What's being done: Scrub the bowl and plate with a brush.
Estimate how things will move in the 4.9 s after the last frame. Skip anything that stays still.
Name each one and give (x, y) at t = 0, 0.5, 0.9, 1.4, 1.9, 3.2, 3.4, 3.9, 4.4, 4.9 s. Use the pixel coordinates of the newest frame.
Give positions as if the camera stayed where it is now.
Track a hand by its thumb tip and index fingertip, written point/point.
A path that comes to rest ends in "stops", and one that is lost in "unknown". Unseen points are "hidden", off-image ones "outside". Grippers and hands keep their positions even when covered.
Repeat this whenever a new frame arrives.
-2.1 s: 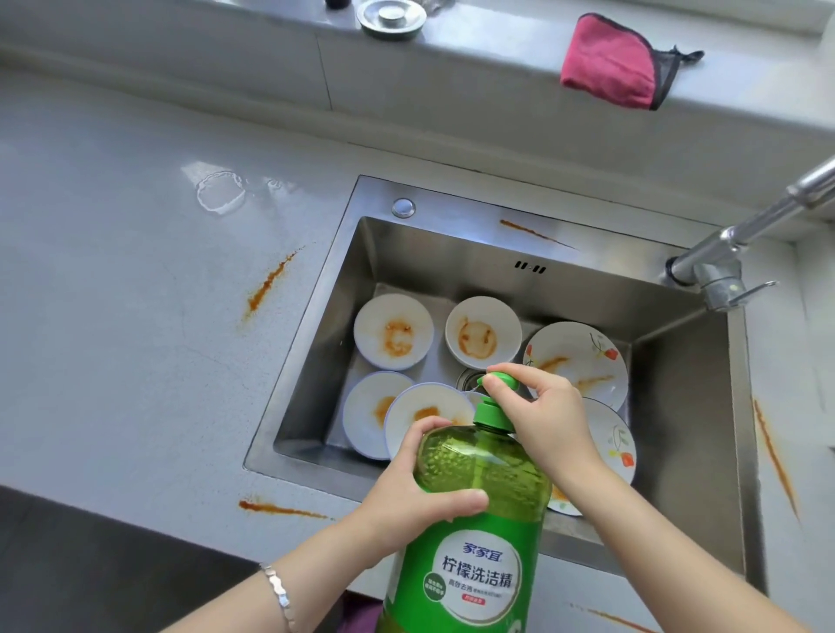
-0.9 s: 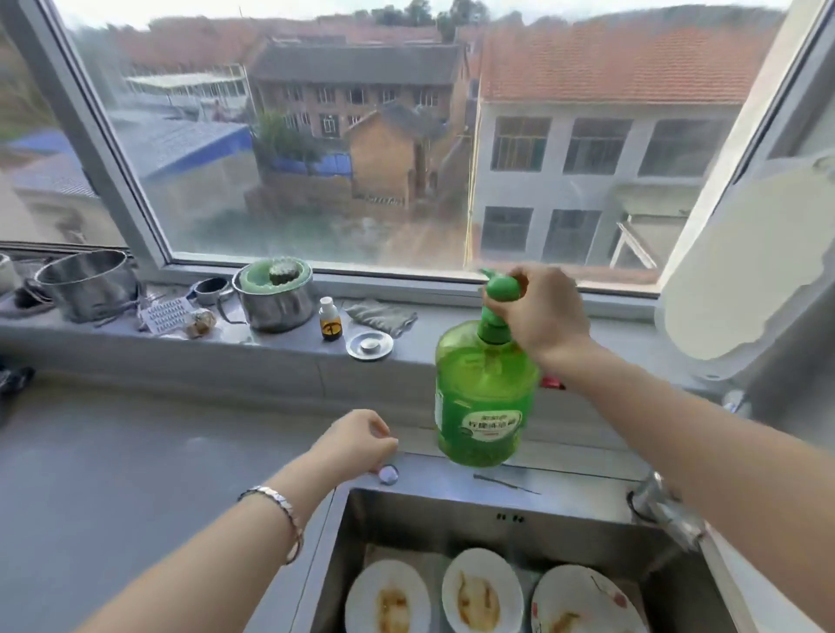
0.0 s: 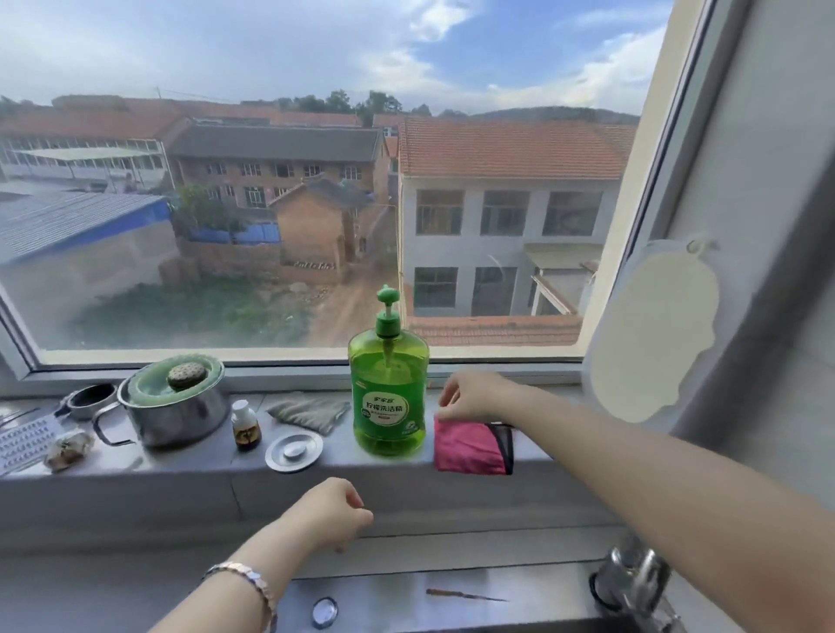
left hand: (365, 514)/(362, 514) (635, 395)/(628, 401) (736, 396)/(724, 401) (711, 373)/(689, 376) (688, 364)/(671, 371) outside outside outside outside outside
right hand: (432, 417)/(441, 406) outside outside outside outside outside outside outside outside outside

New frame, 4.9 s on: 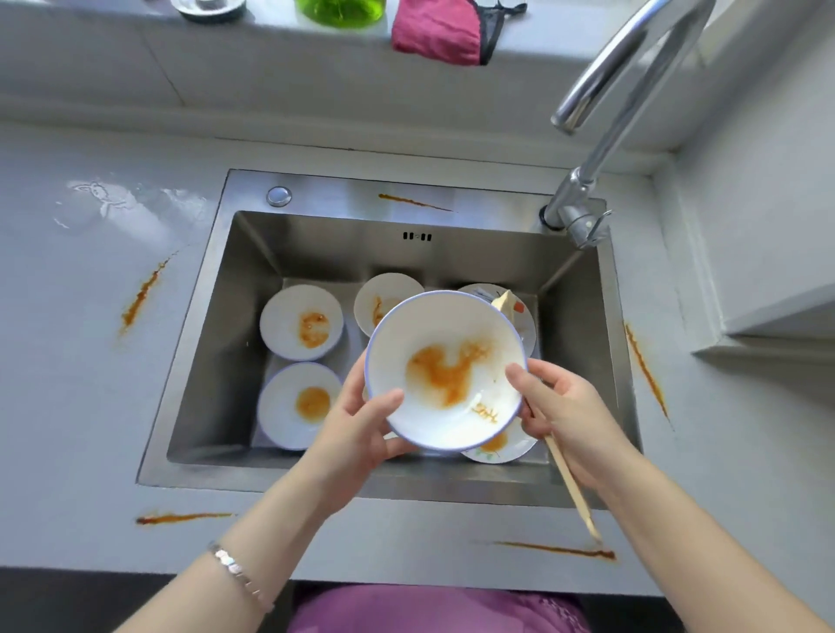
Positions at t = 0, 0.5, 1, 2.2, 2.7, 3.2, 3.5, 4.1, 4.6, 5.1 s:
long-handled beige dish brush: (548, 437) (534, 386) (463, 433) (466, 379) (478, 407) (479, 422) (509, 393) (520, 403) (489, 351) (443, 415)
white blue-rimmed bowl: (445, 371) (443, 382) (429, 375) (422, 395) (404, 400) (400, 398) (389, 393) (440, 354) (389, 341) (389, 379)
left hand: (410, 396)/(401, 339) (404, 385)/(389, 331) (391, 382)/(385, 322) (383, 398)/(382, 337) (364, 396)/(368, 333) (356, 385)/(370, 332) (345, 376)/(360, 330) (408, 353)/(383, 320) (351, 339)/(335, 277) (349, 371)/(364, 303)
right hand: (503, 368)/(493, 360) (532, 382)/(498, 348) (468, 444)/(432, 417) (474, 387)/(439, 356) (497, 405)/(463, 397) (490, 429)/(459, 423) (524, 404)/(503, 383) (489, 387)/(500, 345) (508, 367)/(478, 336) (451, 427)/(417, 413)

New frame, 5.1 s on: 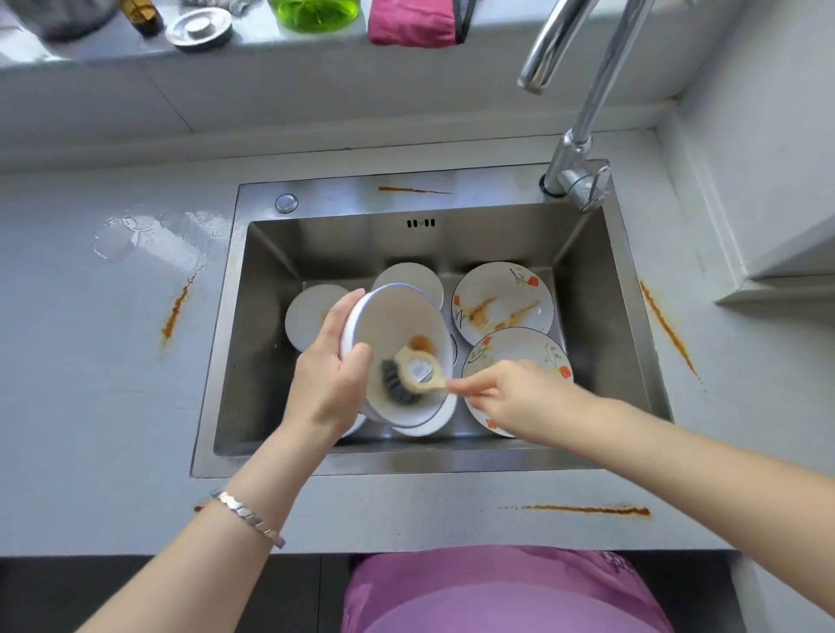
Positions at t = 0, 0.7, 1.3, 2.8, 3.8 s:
long-handled beige dish brush: (454, 385) (469, 358) (455, 386) (482, 362) (495, 369)
white blue-rimmed bowl: (398, 355) (415, 368) (398, 349) (406, 377) (380, 371)
left hand: (358, 350)/(367, 287) (379, 353)/(393, 293) (360, 336)/(373, 291) (360, 362)/(381, 324) (331, 373)/(342, 335)
right hand: (463, 395)/(430, 385) (489, 360)/(450, 349) (472, 394)/(431, 372) (496, 363)/(458, 350) (508, 382)/(486, 351)

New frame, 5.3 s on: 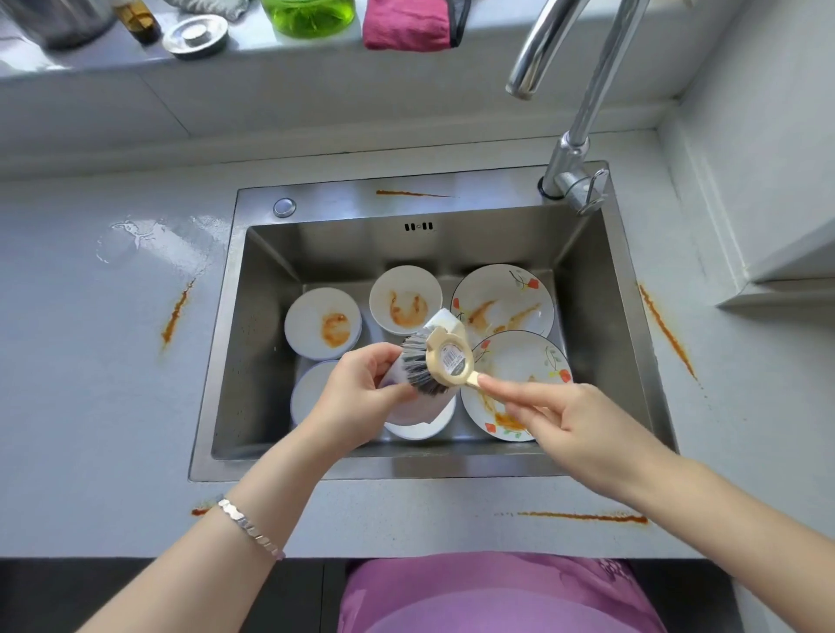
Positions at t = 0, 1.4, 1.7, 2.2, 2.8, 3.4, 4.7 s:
long-handled beige dish brush: (485, 384) (473, 329) (445, 370) (450, 336) (506, 349) (508, 341) (471, 366)
white blue-rimmed bowl: (420, 378) (412, 357) (388, 332) (386, 313) (401, 361) (447, 391) (363, 369)
left hand: (418, 387)/(425, 360) (405, 338)/(415, 331) (378, 317)/(387, 311) (370, 291)/(376, 288) (392, 356)/(395, 347) (423, 400)/(421, 381) (378, 386)/(367, 366)
right hand: (502, 400)/(466, 375) (485, 345)/(456, 313) (465, 396)/(426, 354) (470, 366)/(439, 321) (510, 355)/(490, 323) (477, 429)/(481, 307) (483, 377)/(453, 343)

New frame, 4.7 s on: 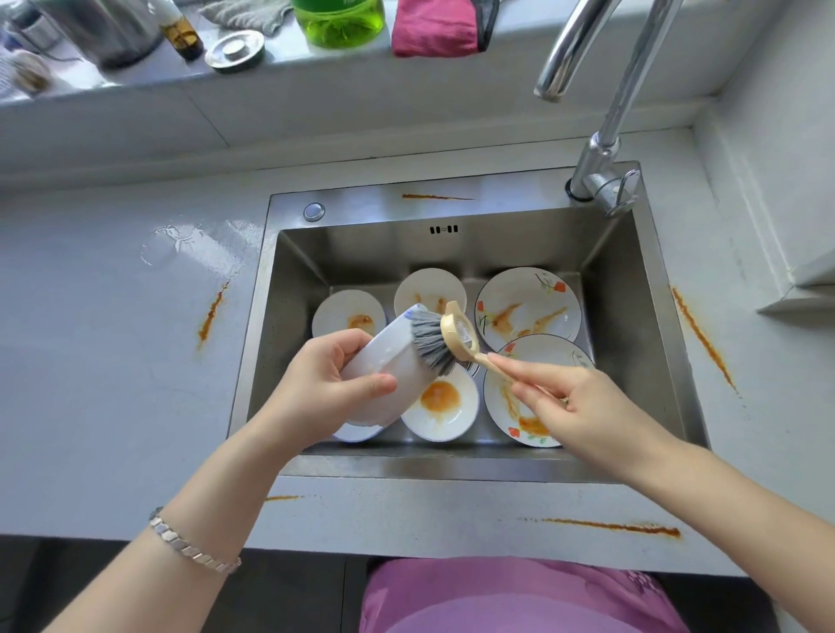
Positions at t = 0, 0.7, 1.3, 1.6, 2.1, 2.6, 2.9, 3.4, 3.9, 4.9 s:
long-handled beige dish brush: (496, 368) (515, 356) (515, 357) (475, 363) (496, 346) (496, 344) (495, 358) (505, 360) (501, 362) (460, 356)
white blue-rimmed bowl: (389, 368) (412, 357) (412, 333) (379, 288) (403, 319) (424, 356) (424, 364) (418, 353) (417, 360) (318, 357)
white blue-rimmed bowl: (440, 402) (440, 402) (440, 402) (440, 402) (440, 402) (440, 402) (440, 402) (440, 402) (440, 402) (408, 372)
left hand: (403, 385)/(393, 366) (410, 379)/(405, 360) (389, 327)/(394, 316) (359, 277)/(361, 275) (392, 307)/(390, 308) (425, 338)/(417, 332) (411, 342)/(407, 337) (409, 334)/(406, 328) (405, 339)/(403, 335) (329, 362)/(326, 352)
right hand: (508, 379)/(477, 344) (531, 363)/(506, 338) (527, 361)/(506, 336) (482, 380)/(464, 344) (503, 362)/(484, 326) (506, 354)/(486, 328) (506, 370)/(486, 347) (514, 367)/(494, 348) (507, 370)/(489, 349) (450, 373)/(453, 359)

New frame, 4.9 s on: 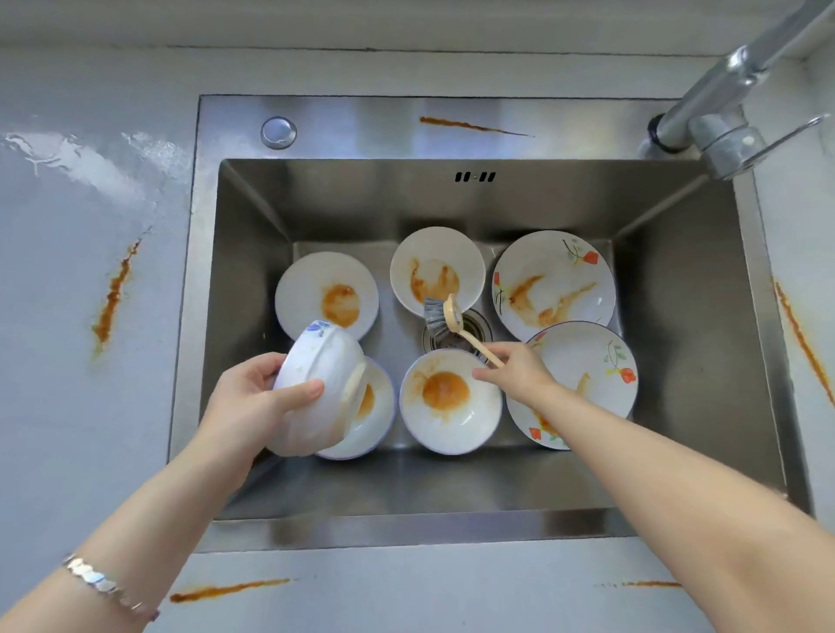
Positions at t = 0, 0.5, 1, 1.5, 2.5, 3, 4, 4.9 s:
long-handled beige dish brush: (481, 348) (508, 354) (701, 340) (669, 354) (652, 360) (671, 357) (573, 397) (590, 403)
white blue-rimmed bowl: (318, 389) (349, 379) (449, 374) (440, 394) (489, 479) stops
white blue-rimmed bowl: (450, 401) (478, 404) (684, 394) (666, 403) (704, 442) hidden outside hidden
left hand: (323, 380)/(318, 365) (373, 386)/(359, 363) (459, 400)/(456, 400) (452, 452)/(441, 445) (483, 383)/(471, 328) (566, 352)/(541, 195) (469, 393)/(477, 323) (484, 417)/(491, 349)
right hand: (469, 372)/(470, 350) (517, 380)/(510, 379) (681, 381)/(675, 360) (648, 393)/(647, 373) (625, 382)/(620, 388) (653, 379)/(649, 374) (610, 408)/(549, 380) (607, 430)/(557, 395)

